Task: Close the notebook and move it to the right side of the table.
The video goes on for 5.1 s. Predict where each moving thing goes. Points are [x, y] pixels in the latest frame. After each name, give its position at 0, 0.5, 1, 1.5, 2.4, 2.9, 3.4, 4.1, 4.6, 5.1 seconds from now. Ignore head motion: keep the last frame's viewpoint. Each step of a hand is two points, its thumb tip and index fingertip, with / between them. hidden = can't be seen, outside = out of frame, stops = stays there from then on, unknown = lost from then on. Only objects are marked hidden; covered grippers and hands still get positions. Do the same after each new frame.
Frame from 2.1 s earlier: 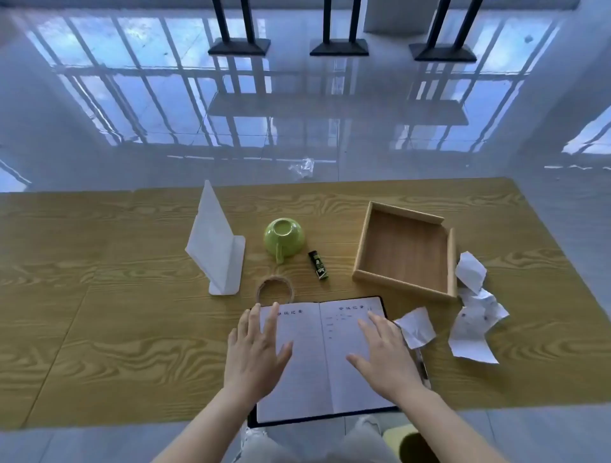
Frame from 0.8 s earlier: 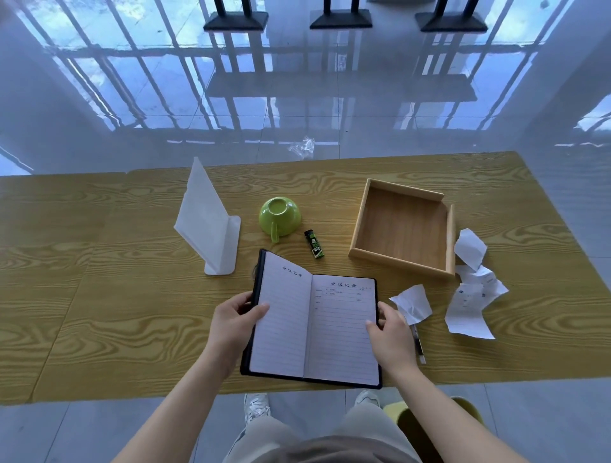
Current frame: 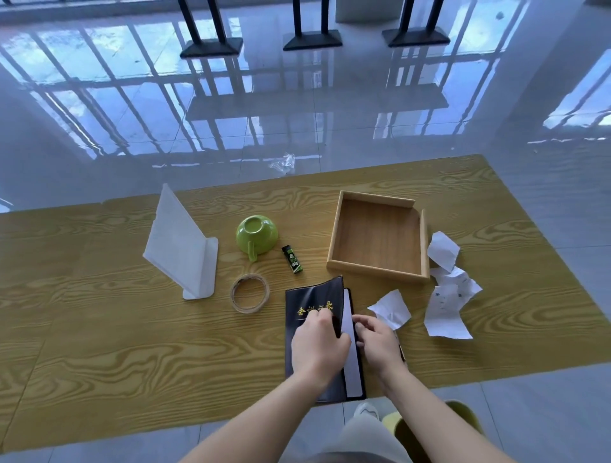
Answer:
black notebook: [320, 339] [324, 343] [325, 344] [319, 329] [319, 326] [317, 323] [310, 325] [307, 324] [315, 322] [317, 326]
pen: [402, 354] [402, 354] [402, 354] [402, 354] [390, 336] [370, 329] [324, 332] hidden hidden hidden
left hand: [341, 330]/[333, 328] [362, 334]/[341, 328] [291, 342]/[272, 322] [301, 340]/[284, 314] [307, 405]/[303, 354] [293, 399]/[302, 355] [285, 380]/[286, 345] [280, 384]/[284, 346] [299, 395]/[310, 350] [328, 367]/[324, 344]
right hand: [359, 325]/[350, 318] [365, 320]/[351, 316] [356, 330]/[357, 315] [344, 323]/[349, 297] [389, 345]/[390, 342] [374, 347]/[368, 343] [332, 347]/[329, 345] [311, 338]/[294, 331] [365, 321]/[354, 322] [347, 337]/[355, 320]

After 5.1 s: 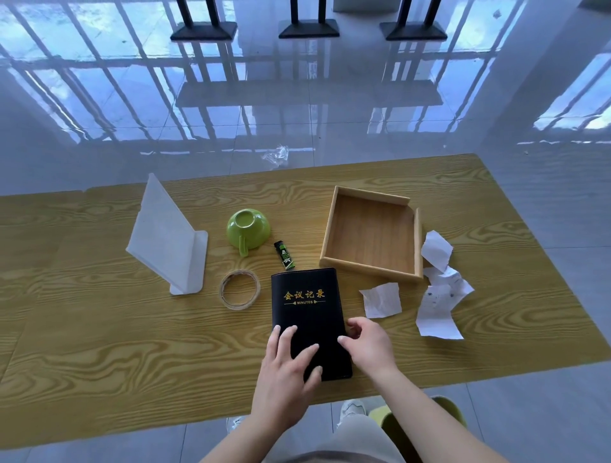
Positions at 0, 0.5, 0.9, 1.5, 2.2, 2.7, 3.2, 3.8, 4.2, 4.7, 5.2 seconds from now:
black notebook: [309, 325] [310, 326] [311, 329] [310, 314] [346, 279] [439, 250] [485, 247] [482, 236] [480, 235] stops
left hand: [320, 367]/[316, 343] [304, 339]/[275, 309] [305, 335]/[274, 304] [302, 328]/[269, 287] [330, 284]/[313, 243] [439, 250]/[423, 214] [493, 243]/[472, 221] [498, 240]/[476, 218] [505, 245]/[498, 210] [501, 243]/[492, 208] [504, 241]/[493, 207]
right hand: [339, 336]/[347, 318] [339, 333]/[345, 320] [339, 331]/[347, 323] [336, 317]/[341, 313] [368, 289]/[373, 291] [476, 256]/[479, 259] [525, 241]/[526, 243] [521, 228]/[523, 228] [520, 230]/[528, 225] stops

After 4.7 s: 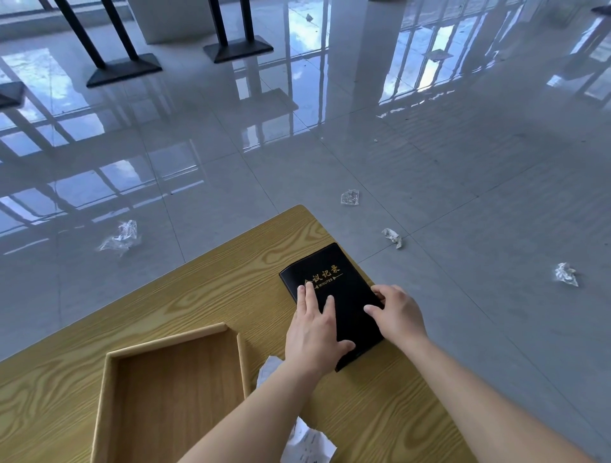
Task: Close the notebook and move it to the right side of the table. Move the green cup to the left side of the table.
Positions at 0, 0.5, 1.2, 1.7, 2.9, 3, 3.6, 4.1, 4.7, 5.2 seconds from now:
black notebook: [334, 305] [335, 303] [337, 291] stops
left hand: [352, 337]/[329, 289] [354, 335]/[329, 288] [270, 374]/[246, 324] outside outside outside outside outside outside outside
right hand: [367, 303]/[374, 286] [367, 301]/[373, 284] [334, 325]/[340, 298] [225, 436]/[229, 404] outside outside outside outside outside outside

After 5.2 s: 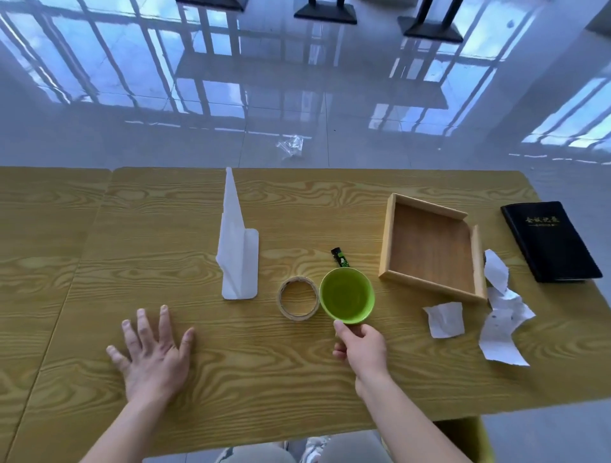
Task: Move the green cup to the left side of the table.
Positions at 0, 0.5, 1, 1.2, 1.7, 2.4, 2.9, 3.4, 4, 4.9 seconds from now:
green cup: [347, 295] [338, 303] [226, 339] [171, 333] [113, 307] [84, 326] [80, 326] [62, 332] [58, 333] [67, 331]
left hand: [189, 328]/[160, 308] [188, 330]/[159, 310] [145, 343]/[127, 316] [105, 356]/[74, 333] [93, 357]/[71, 334] [48, 378]/[51, 362] [73, 365]/[66, 364] [56, 371]/[49, 368] [58, 395]/[36, 382] [65, 376]/[49, 372]
right hand: [336, 323]/[339, 336] [336, 334]/[335, 344] [236, 382]/[241, 387] [187, 370]/[195, 379] [126, 337]/[135, 344] [111, 336]/[121, 340] [110, 302]/[117, 298] [99, 306]/[104, 304] [119, 321]/[125, 317] [182, 334]/[184, 329]

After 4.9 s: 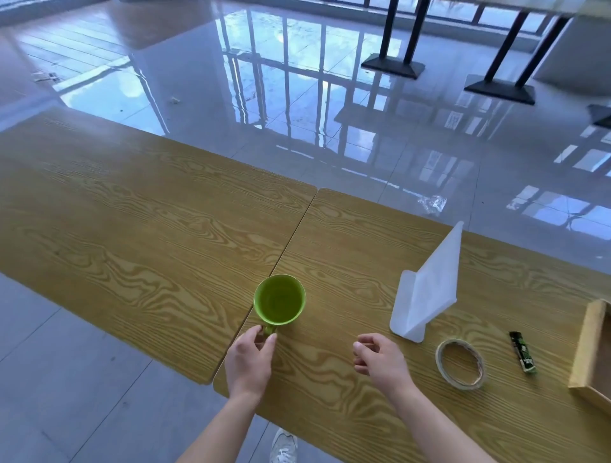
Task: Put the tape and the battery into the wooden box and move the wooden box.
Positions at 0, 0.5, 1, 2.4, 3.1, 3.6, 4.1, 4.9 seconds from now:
wooden box: [596, 355] [596, 355] [596, 355] outside [580, 362] [514, 327] [459, 282] [431, 252]
roll of tape: [460, 364] [460, 364] [460, 364] [460, 364] [456, 329] [415, 294] [379, 256] [358, 228]
black and green battery: [522, 351] [522, 351] [522, 351] [517, 346] [485, 337] [443, 298] [404, 257] [378, 228]
white plastic sign stand: [429, 286] [429, 286] [429, 286] [429, 286] [434, 289] [391, 259] [356, 222] [333, 201]
left hand: [273, 334]/[260, 325] [333, 387]/[333, 367] [462, 393]/[461, 359] [425, 365]/[415, 362] [422, 321]/[422, 329] [381, 290]/[383, 298] [348, 248]/[347, 248] [326, 224]/[325, 225]
right hand: [357, 345]/[356, 340] [413, 367]/[412, 362] [547, 448]/[546, 433] [531, 402]/[531, 387] [495, 366]/[493, 364] [442, 320]/[445, 322] [403, 276]/[407, 279] [378, 238]/[387, 234]

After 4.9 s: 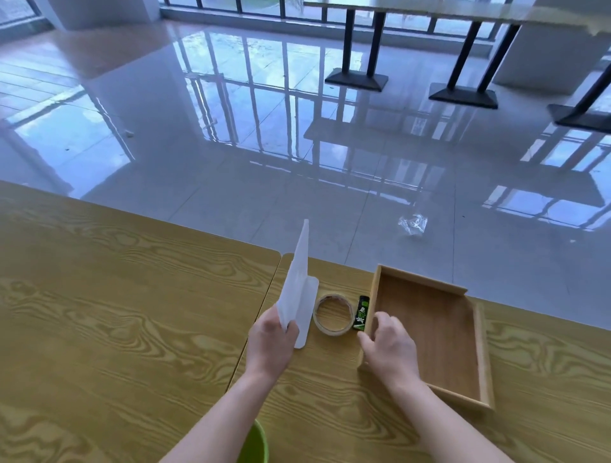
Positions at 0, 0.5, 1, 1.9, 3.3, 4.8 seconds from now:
roll of tape: [334, 314] [334, 314] [334, 314] [334, 314] [336, 313] [422, 326]
black and green battery: [361, 312] [361, 312] [361, 312] [361, 312] [357, 321] [436, 312]
white plastic sign stand: [297, 286] [295, 281] [289, 278] [286, 273] stops
left hand: [290, 323]/[288, 328] [295, 321]/[287, 316] [282, 309]/[275, 309] [273, 302]/[270, 304] [326, 330]/[329, 331] [403, 357]/[408, 356]
right hand: [360, 331]/[371, 323] [304, 257]/[290, 244] [303, 249]/[292, 237] [299, 240]/[290, 234] [357, 320]/[358, 297] [426, 323]/[433, 285]

